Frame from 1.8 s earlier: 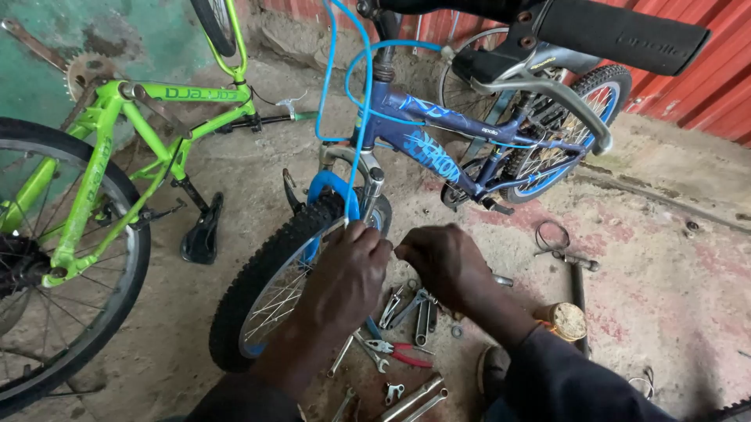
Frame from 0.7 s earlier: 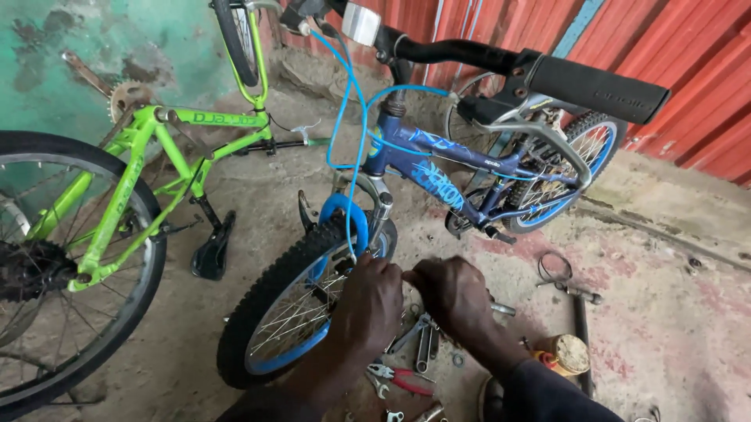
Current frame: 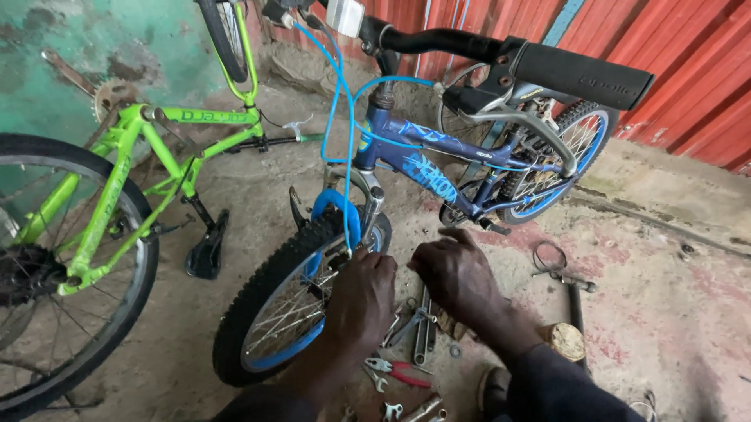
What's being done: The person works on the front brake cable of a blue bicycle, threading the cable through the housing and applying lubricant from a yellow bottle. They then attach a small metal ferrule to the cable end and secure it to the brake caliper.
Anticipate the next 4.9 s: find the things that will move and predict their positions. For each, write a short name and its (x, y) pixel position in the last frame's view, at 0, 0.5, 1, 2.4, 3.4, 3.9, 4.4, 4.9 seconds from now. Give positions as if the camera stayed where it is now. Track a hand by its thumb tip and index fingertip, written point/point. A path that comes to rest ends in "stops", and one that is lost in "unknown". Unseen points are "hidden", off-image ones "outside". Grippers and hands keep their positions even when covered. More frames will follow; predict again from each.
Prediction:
blue brake cable housing: (352, 123) (364, 122) (366, 112) (336, 263) (349, 308) (353, 321) (376, 317) (431, 316)
thin steel brake cable: hidden hidden hidden (312, 99) (325, 133) (328, 146) (341, 164) (338, 178)
small metal cable guide tube: (350, 251) (372, 233) hidden hidden hidden hidden hidden hidden
left hand: (386, 284)/(390, 276) (405, 273)/(409, 261) (381, 236)/(384, 254) (318, 207)/(335, 229) (312, 249)/(294, 211) (318, 208)/(349, 211) (325, 263)/(319, 285) (389, 361)/(372, 350)
right hand: (408, 263)/(418, 268) (415, 285)/(415, 296) (405, 251)/(402, 238) (412, 309)/(391, 302) unknown

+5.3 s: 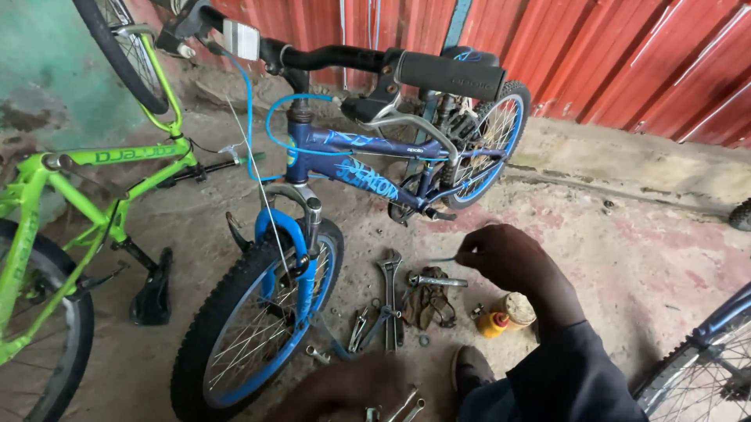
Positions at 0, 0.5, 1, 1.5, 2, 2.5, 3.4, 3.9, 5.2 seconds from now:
blue brake cable housing: (444, 260) (370, 348) (350, 288) (324, 270) (329, 273) (326, 272) (332, 324) (334, 323) (382, 239)
thin steel brake cable: (265, 199) (270, 191) (266, 194) (267, 192) (262, 187) (264, 188) (266, 188) (267, 186) (258, 178)
small metal cable guide tube: hidden hidden hidden (377, 264) (363, 267) (361, 273) (352, 272) (351, 263) hidden
left hand: (396, 402)/(395, 403) (335, 290)/(351, 290) (372, 281)/(375, 300) (344, 268)/(352, 271) (352, 269)/(351, 274) (351, 272)/(358, 278) (344, 264)/(354, 274) (338, 264)/(346, 271) (306, 245)/(322, 251)
right hand: (459, 256)/(461, 261) (419, 326)/(425, 326) (455, 195)/(401, 221) (391, 235)/(369, 249) (375, 265)/(375, 258) (368, 265)/(368, 272) (357, 272)/(359, 266) (354, 271)/(349, 265) (395, 239)/(397, 243)

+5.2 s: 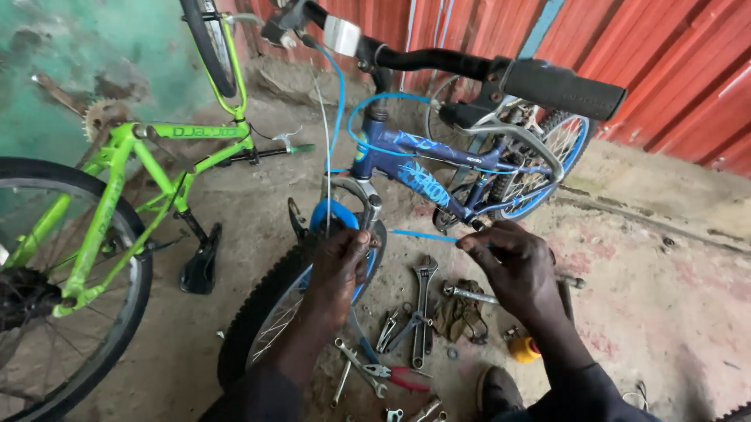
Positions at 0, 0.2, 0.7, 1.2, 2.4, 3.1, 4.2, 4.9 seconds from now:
blue brake cable housing: (446, 239) (443, 246) (423, 269) (453, 287) (442, 248) (448, 250) (475, 191) (397, 198)
thin steel brake cable: (329, 164) (329, 160) (333, 171) (333, 170) (328, 159) (330, 159) (330, 159) (332, 142)
left hand: (365, 235)/(379, 243) (359, 233)/(377, 250) (385, 249)/(403, 258) (420, 275)/(421, 270) (367, 238)/(381, 250) (384, 252)/(394, 269) (362, 247)/(364, 265) (343, 214)/(361, 214)
right hand: (460, 241)/(460, 246) (457, 245)/(454, 250) (423, 275)/(419, 271) (424, 261)/(419, 266) (441, 242)/(452, 252) (440, 247)/(446, 251) (517, 216)/(508, 211) (434, 238)/(426, 219)

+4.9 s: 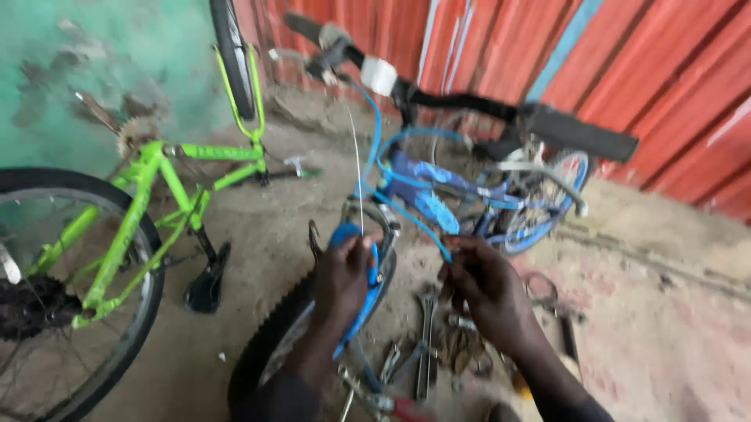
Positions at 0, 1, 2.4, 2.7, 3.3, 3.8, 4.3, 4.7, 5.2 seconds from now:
blue brake cable housing: (420, 225) (342, 115) (339, 56) (350, 113) (352, 119) (347, 113) (336, 165) (331, 175) (347, 162)
thin steel brake cable: (358, 170) (357, 179) (305, 149) (243, 152) (252, 156) (318, 177) (366, 193) (333, 204) (354, 192)
left hand: (366, 238)/(381, 239) (377, 258)/(385, 261) (309, 207)/(328, 192) (253, 182)/(274, 161) (263, 181)/(287, 163) (355, 224)/(377, 218) (373, 249)/(369, 272) (349, 237)/(364, 256) (373, 238)/(389, 253)
right hand: (455, 264)/(447, 246) (415, 170)/(398, 170) (385, 107)/(383, 76) (417, 173)/(402, 143) (412, 171)/(396, 145) (396, 143)/(376, 106) (361, 195)/(360, 189) (363, 273)/(359, 266) (382, 278)/(380, 282)

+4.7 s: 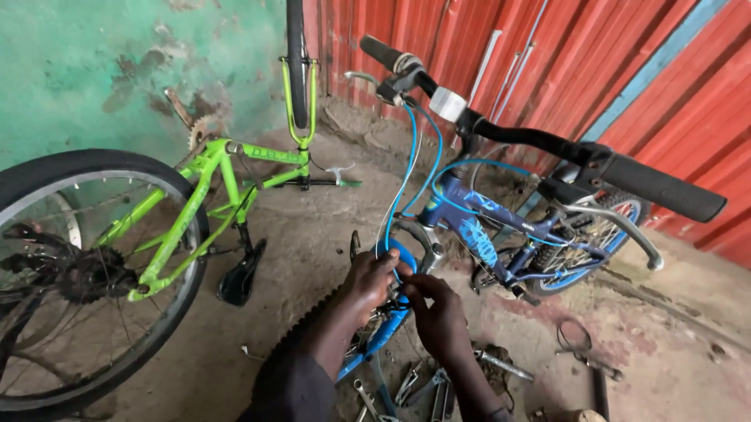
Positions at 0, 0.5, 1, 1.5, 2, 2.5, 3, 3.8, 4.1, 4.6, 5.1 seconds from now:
blue brake cable housing: (401, 190) (418, 178) (420, 191) (420, 184) (499, 192) (491, 309) (525, 395) stops
thin steel brake cable: (386, 217) (407, 208) (394, 216) (387, 220) (424, 228) (371, 211) (408, 229) (418, 231) (406, 223) (414, 222) (380, 225)
small metal cable guide tube: hidden hidden hidden hidden hidden hidden hidden (414, 304) (423, 307) (442, 320) (409, 314)
left hand: (397, 250)/(409, 271) (421, 255)/(434, 272) (410, 255)/(420, 275) (403, 249)/(414, 265) (448, 305)/(444, 313) (377, 234)/(391, 260) (416, 261)/(431, 283) (426, 261)/(432, 259) (424, 262)/(434, 259) (434, 273)/(445, 275) (405, 258)/(420, 277)
right hand: (408, 288)/(404, 280) (425, 295)/(423, 299) (433, 297)/(428, 296) (459, 334)/(455, 338) (452, 262)/(436, 242) (527, 380)/(511, 392) (437, 365)/(425, 361) (466, 317)/(463, 332) (483, 313)/(476, 316) (486, 293)/(476, 292) (453, 320)/(445, 321)

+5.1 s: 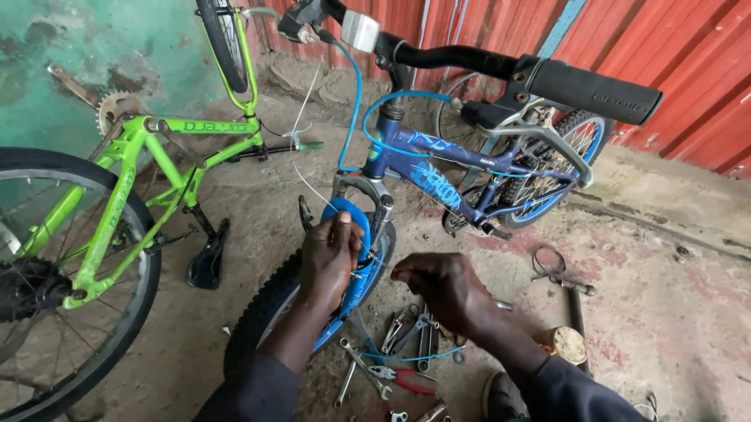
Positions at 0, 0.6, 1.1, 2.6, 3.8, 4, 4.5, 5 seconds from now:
thin steel brake cable: (310, 188) (354, 178) (312, 193) (317, 190) (325, 189) (327, 185) (338, 187) (342, 181)
small metal cable guide tube: (358, 275) (358, 269) (355, 262) (352, 260) (357, 259) (357, 261) (358, 263) hidden
left hand: (346, 218)/(365, 235) (353, 218)/(365, 208) (333, 214)/(350, 207) (332, 213)/(349, 207) (338, 211)/(353, 206) (342, 212)/(358, 207) (349, 214)/(365, 210) (357, 226)/(368, 224)
right hand: (400, 275)/(392, 277) (403, 274)/(396, 278) (407, 261)/(398, 266) (406, 251)/(396, 258) (411, 239)/(401, 248) (412, 235)/(402, 244) (407, 237)/(399, 250) (425, 290)/(428, 307)

